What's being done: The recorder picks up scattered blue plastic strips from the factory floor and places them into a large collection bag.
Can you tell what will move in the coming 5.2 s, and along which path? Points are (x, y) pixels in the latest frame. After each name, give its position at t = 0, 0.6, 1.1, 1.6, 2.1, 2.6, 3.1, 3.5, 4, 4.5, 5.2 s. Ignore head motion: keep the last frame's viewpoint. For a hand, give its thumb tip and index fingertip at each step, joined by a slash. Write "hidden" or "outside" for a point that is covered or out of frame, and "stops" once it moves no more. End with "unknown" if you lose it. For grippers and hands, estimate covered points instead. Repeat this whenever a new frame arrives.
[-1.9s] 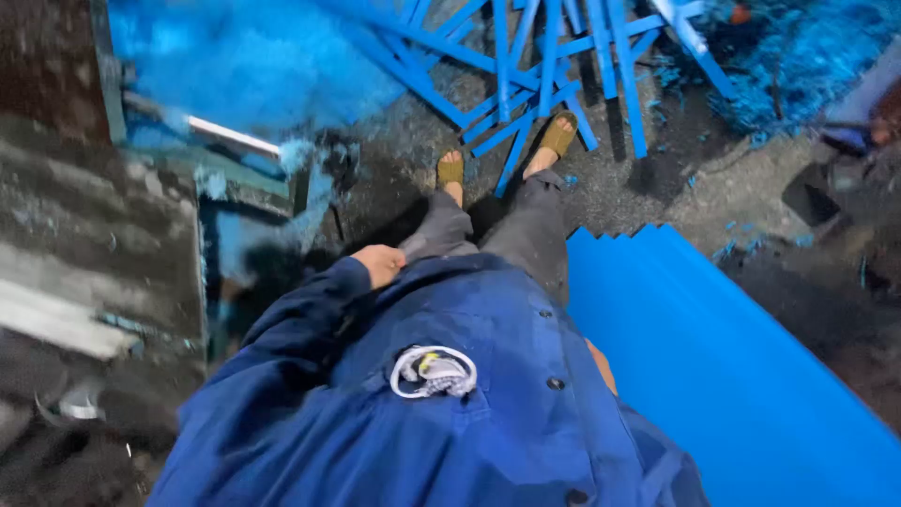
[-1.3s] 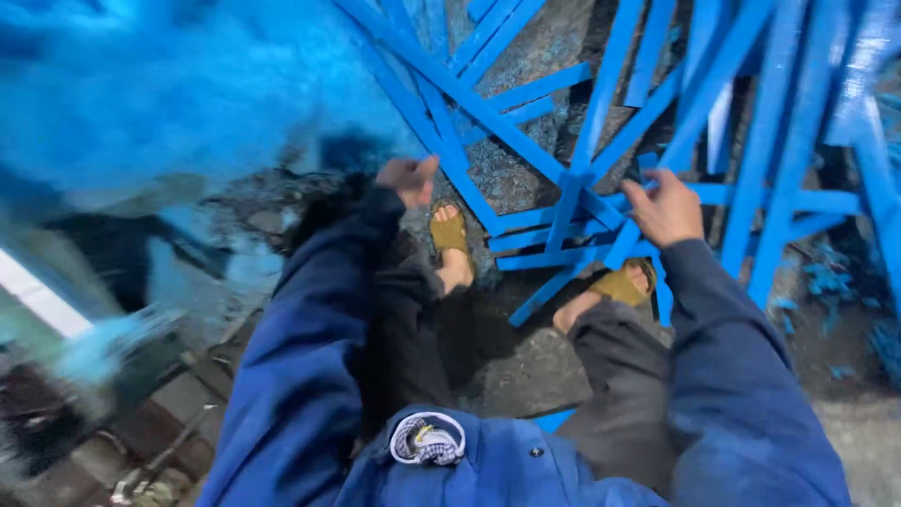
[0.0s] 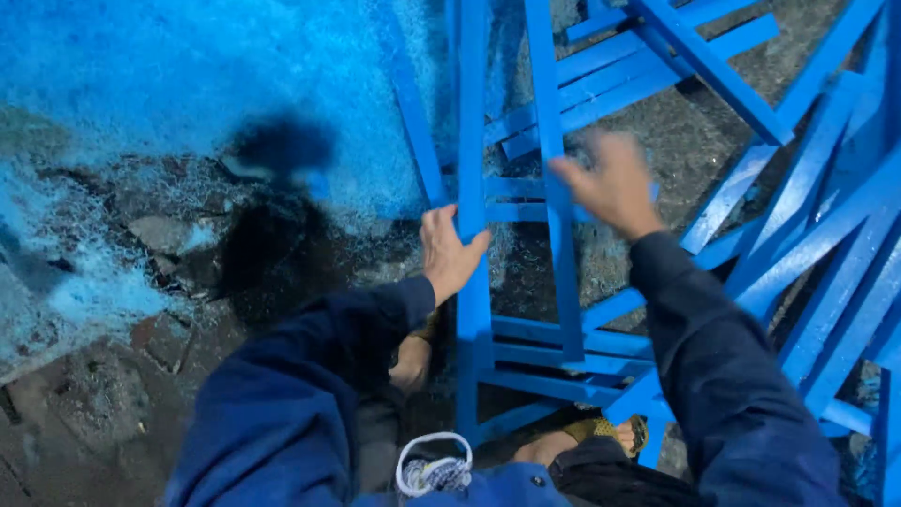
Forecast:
bundle of long blue plastic strips: hidden (500, 170) (525, 202) (631, 253) (594, 206) (563, 229) (613, 187) (615, 158) (625, 147) stops
long blue plastic strip: (473, 183) (458, 170) (522, 191) (602, 228) hidden hidden hidden hidden hidden hidden hidden
long blue plastic strip: (550, 134) (500, 183) hidden hidden hidden hidden hidden hidden hidden hidden hidden
blue plastic strip: (816, 239) (816, 239) (816, 239) (816, 239) (816, 239) (816, 239) (816, 239) (816, 239) (816, 239) (777, 246) (825, 218)
left hand: (485, 235)/(450, 205) (489, 188)/(467, 174) (542, 219)/(541, 209) (628, 223)/(651, 218) (571, 214)/(581, 203) (501, 162)/(499, 163) (592, 194)/(580, 169) (574, 144)/(569, 150) (619, 161)/(571, 131) (594, 199)/(570, 185) (607, 213)/(565, 177)
right hand: (558, 168)/(584, 147) (508, 219)/(541, 195) (548, 304)/(571, 267) (605, 344)/(673, 287) (568, 296)/(579, 269) (628, 316)/(588, 302) (592, 300)/(616, 279) (612, 290)/(638, 275) (567, 262)/(619, 222) (726, 266)/(767, 272) (806, 276)/(891, 285)

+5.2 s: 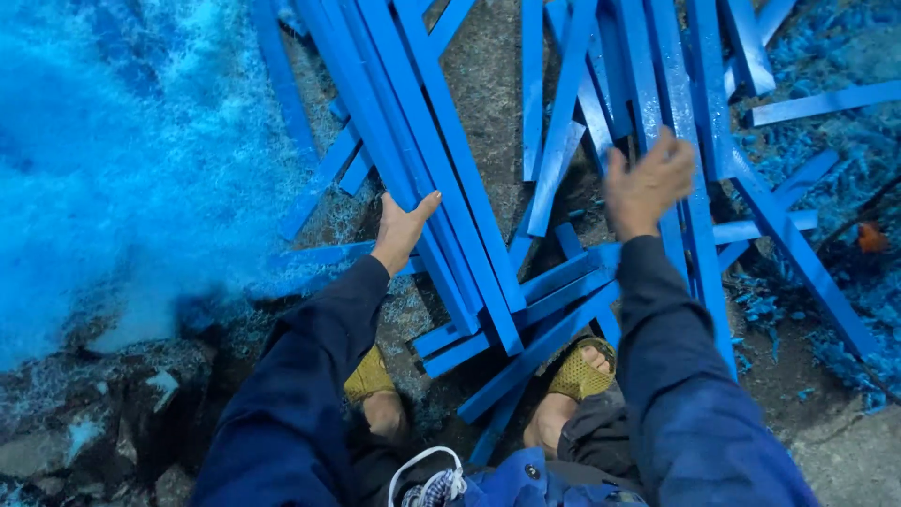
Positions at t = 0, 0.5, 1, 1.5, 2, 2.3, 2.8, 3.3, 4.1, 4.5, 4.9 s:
bundle of long blue plastic strips: (420, 141) (415, 148) (403, 147) (403, 147) (423, 154) (418, 142) (418, 155) (418, 149) (416, 162) (433, 180) (434, 189)
pair of long blue plastic strips: (673, 134) (661, 90) (598, 144) (472, 159) (454, 153) hidden hidden hidden hidden hidden hidden
blue plastic strip: (710, 77) (710, 77) (710, 77) (710, 77) (710, 77) (710, 77) (616, 79) (441, 158) hidden hidden hidden
long blue plastic strip: (746, 176) (746, 176) (746, 176) (746, 176) (746, 176) (746, 176) (746, 176) (746, 176) (713, 154) (678, 125) (580, 208)
left hand: (437, 197)/(397, 187) (430, 203)/(387, 191) (450, 222)/(425, 195) (474, 222)/(477, 207) (402, 159)/(380, 155) (419, 183)/(361, 152) (401, 189)/(352, 165) (392, 181)/(356, 167) (410, 196)/(362, 168) stops
right hand: (613, 158)/(665, 131) (661, 184)/(692, 149) (582, 184)/(591, 174) (455, 119)/(458, 125) (459, 185)/(479, 172) (652, 121)/(690, 103) (599, 150)/(613, 142) (473, 240)/(497, 227) (730, 205)/(744, 180) (722, 215)/(752, 207) (586, 190)/(611, 167)

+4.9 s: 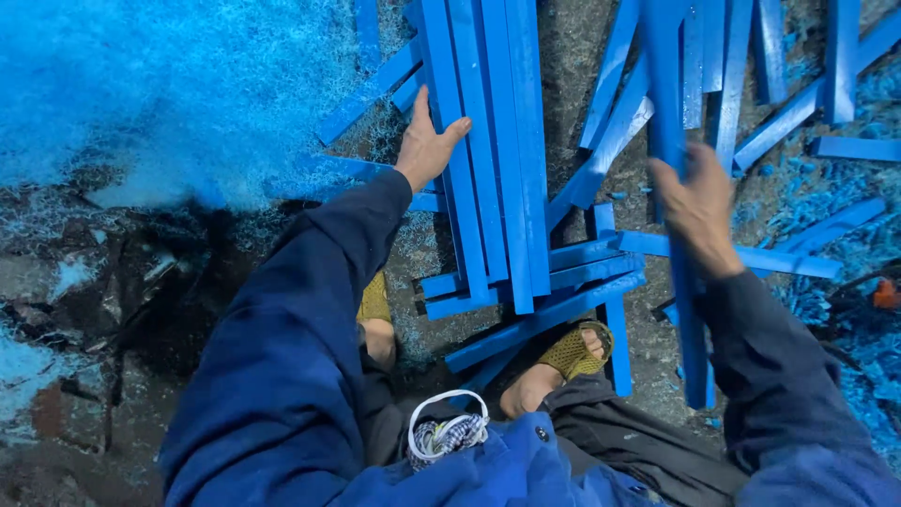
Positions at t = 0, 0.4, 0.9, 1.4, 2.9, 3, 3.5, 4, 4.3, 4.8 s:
bundle of long blue plastic strips: (490, 127) (484, 116) (488, 112) (501, 102) (498, 52) stops
long blue plastic strip: (673, 162) (558, 114) (493, 77) hidden hidden hidden hidden hidden hidden hidden
left hand: (469, 122)/(422, 83) (455, 104)/(433, 113) (464, 113)/(460, 118) (478, 113)/(474, 98) outside outside outside outside outside (290, 121)/(269, 102)
right hand: (653, 163)/(683, 148) (504, 146)/(543, 101) (519, 141)/(523, 134) (528, 147)/(526, 129) (436, 135)/(473, 70) (439, 133)/(475, 67) (438, 129)/(471, 68) (441, 132)/(474, 66) stops

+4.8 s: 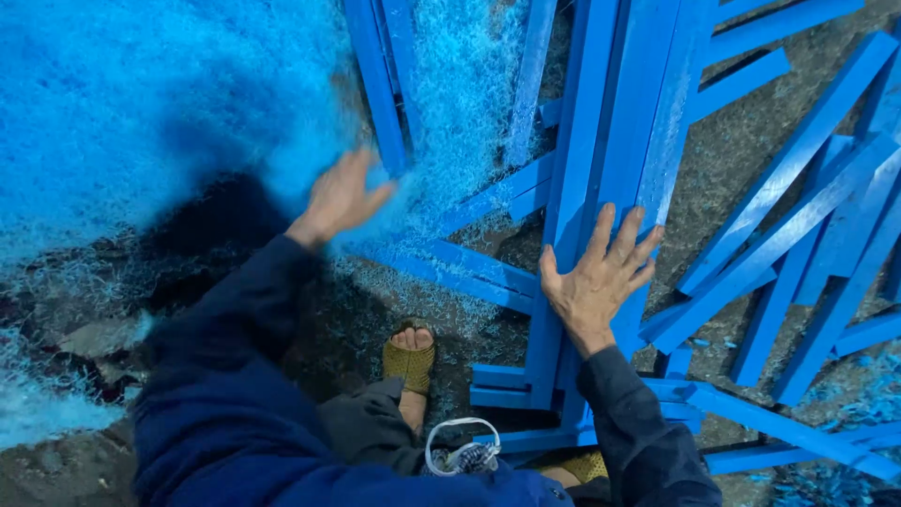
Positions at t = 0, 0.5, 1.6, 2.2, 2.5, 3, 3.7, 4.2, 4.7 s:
long blue plastic strip: (374, 77) (374, 77) (374, 77) (427, 109) (495, 253) (688, 230) (644, 181) hidden hidden
medium blue plastic strip: hidden hidden hidden (392, 116) (489, 293) (485, 235) (494, 155) stops
small bunch of blue plastic strips: hidden hidden (410, 51) (410, 51) (410, 51) (410, 51) (410, 51) (400, 31) (440, 83)
left hand: (391, 190)/(372, 161) (492, 54)/outside (400, 101)/(333, 47) (414, 145)/(446, 110) (531, 373)/(541, 371) (533, 318)/(542, 302) (461, 66)/(388, 31) (450, 56)/outside (383, 106)/(358, 65)
right hand: (550, 251)/(611, 206) (551, 250)/(611, 204) (551, 248)/(611, 205) (549, 252)/(613, 211) (513, 297)/(530, 269) (676, 374)/(680, 376) (567, 275)/(637, 246) (564, 273)/(630, 246) (563, 278)/(628, 250)

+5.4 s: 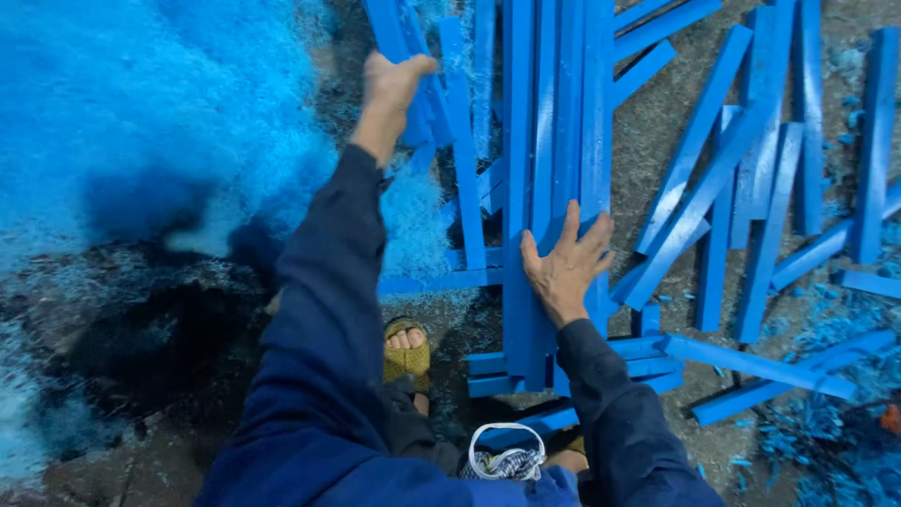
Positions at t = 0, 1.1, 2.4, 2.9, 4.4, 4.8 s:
bundle of long blue plastic strips: (558, 148) (558, 148) (558, 148) (543, 179) (547, 161) (547, 161)
small bunch of blue plastic strips: (405, 63) (482, 194) (631, 244) (576, 189) (529, 136) hidden
left hand: (428, 64)/(410, 56) (456, 235)/(481, 240) (628, 182)/(601, 191) (579, 163)/(528, 90) unknown
right hand: (526, 238)/(575, 204) (516, 313)/(523, 269) (645, 440)/(663, 384) (576, 346)/(606, 292) (497, 210)/(530, 152) (502, 213)/(541, 156)

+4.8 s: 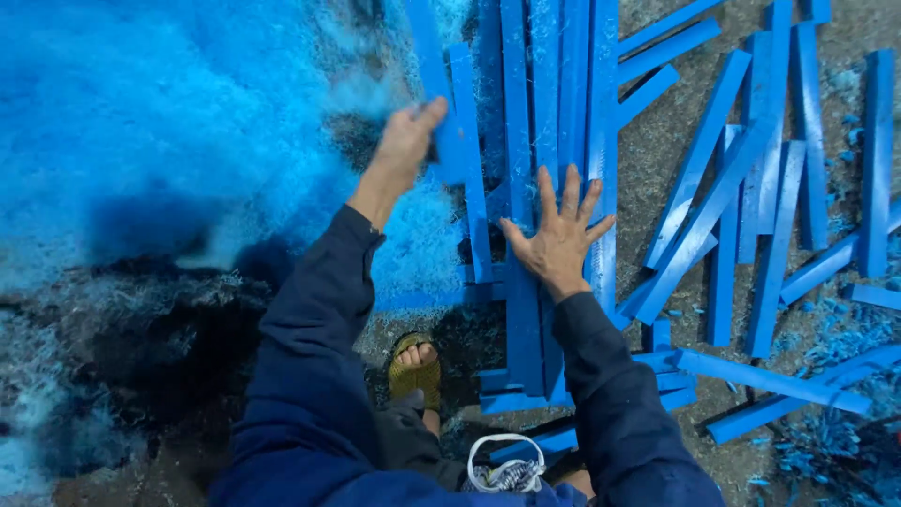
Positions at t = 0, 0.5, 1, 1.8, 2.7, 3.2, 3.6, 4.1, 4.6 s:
bundle of long blue plastic strips: (560, 155) (560, 155) (560, 155) (532, 205) (528, 208) (519, 214) (527, 224) (529, 215) (610, 236)
long blue plastic strip: (434, 77) (518, 174) (549, 223) (530, 214) hidden hidden hidden hidden hidden
left hand: (439, 110)/(448, 105) (516, 188)/(517, 189) (554, 215)/(528, 175) (482, 201)/(471, 211) (516, 235)/(469, 218) (519, 209)/(461, 204) (528, 213)/(467, 205) (535, 236)/(486, 217) (628, 289)/(595, 260)
right hand: (509, 223)/(546, 167) (530, 301)/(540, 283) (514, 415)/(510, 395) (612, 265)/(614, 259) (596, 272)/(569, 264) (590, 278)/(556, 270) (586, 281)/(560, 277) (590, 274)/(560, 268) (682, 302)/(661, 294)

